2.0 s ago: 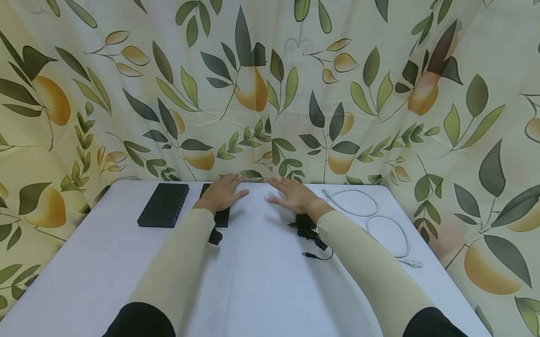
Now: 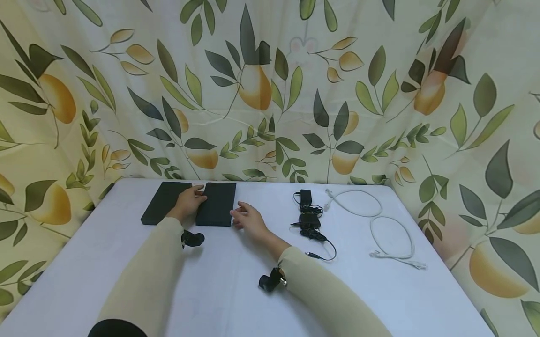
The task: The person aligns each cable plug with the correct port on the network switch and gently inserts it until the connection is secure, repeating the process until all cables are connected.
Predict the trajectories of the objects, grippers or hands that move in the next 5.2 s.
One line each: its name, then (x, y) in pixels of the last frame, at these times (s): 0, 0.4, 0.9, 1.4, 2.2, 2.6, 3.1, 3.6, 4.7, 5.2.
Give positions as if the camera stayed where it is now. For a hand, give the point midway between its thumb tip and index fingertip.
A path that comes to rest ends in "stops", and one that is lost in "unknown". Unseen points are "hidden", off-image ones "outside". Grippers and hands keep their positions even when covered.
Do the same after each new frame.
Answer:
black network switch: (216, 204) (216, 203) (217, 204) (223, 205) (236, 212) (241, 216) (247, 220) (254, 224) stops
left hand: (215, 191) (215, 192) (216, 192) (221, 194) (233, 201) (238, 205) (245, 208) (251, 211) (255, 200) (254, 201)
right hand: (244, 206) (239, 211) (240, 213) (247, 215) (260, 222) (266, 226) (274, 231) (281, 235) stops

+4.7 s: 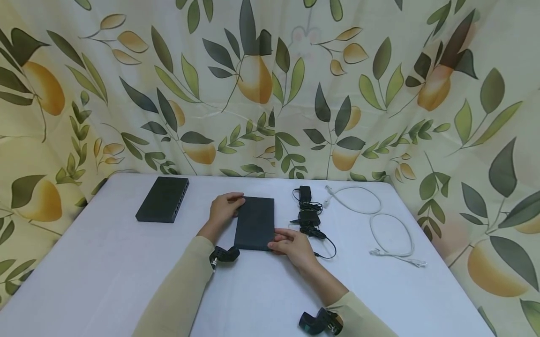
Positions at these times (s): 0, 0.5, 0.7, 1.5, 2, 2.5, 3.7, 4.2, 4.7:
black network switch: (255, 223) (254, 223) (254, 222) (246, 223) (247, 223) (248, 221) (245, 220) stops
left hand: (254, 197) (252, 198) (249, 199) (232, 209) (232, 209) (230, 212) (237, 202) (230, 208) (231, 211)
right hand: (280, 238) (281, 237) (281, 236) (282, 230) (279, 235) (282, 227) (277, 230) (277, 226) (279, 226)

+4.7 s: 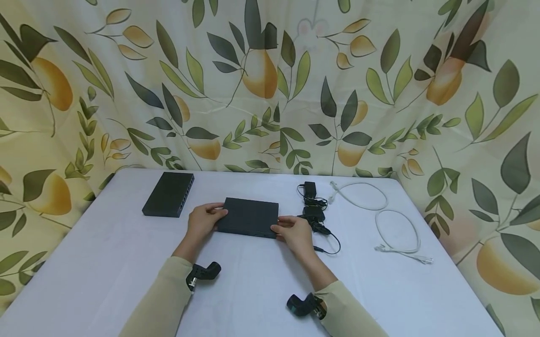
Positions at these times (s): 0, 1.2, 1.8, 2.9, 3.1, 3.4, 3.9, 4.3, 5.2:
right hand: (284, 222) (286, 212) (290, 217) (324, 248) (324, 249) (322, 247) (310, 245) (297, 243) (284, 237)

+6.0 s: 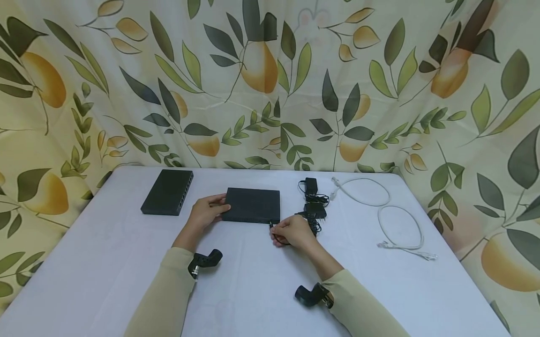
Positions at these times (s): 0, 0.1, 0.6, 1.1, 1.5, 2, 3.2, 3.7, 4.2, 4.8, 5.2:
right hand: (281, 232) (281, 232) (279, 231) (278, 231) (282, 226) (283, 221) (283, 221) (286, 217) (326, 197) (333, 207) (332, 213)

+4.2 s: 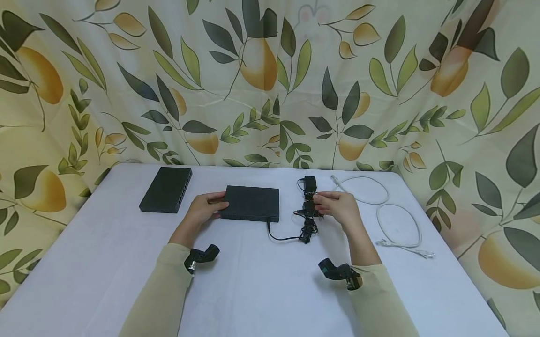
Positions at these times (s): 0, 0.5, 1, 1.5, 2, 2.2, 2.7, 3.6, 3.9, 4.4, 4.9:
black power adapter with cable: (310, 212) (313, 210) (313, 210) (313, 210) (311, 209) (308, 208) (299, 207) (282, 201) (275, 197) (267, 194) (260, 189)
right hand: (325, 196) (332, 205) (331, 211) (329, 210) (327, 206) (325, 205) (316, 202) (299, 193) (292, 190) (284, 186) (277, 180)

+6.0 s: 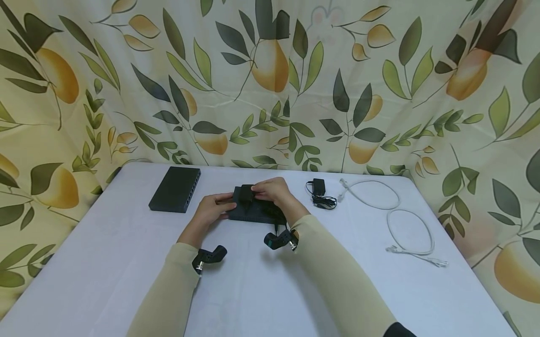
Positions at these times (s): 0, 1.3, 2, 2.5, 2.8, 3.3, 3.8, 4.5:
right hand: (263, 188) (261, 190) (274, 183) (297, 192) (296, 200) (294, 202) (295, 204) (296, 212)

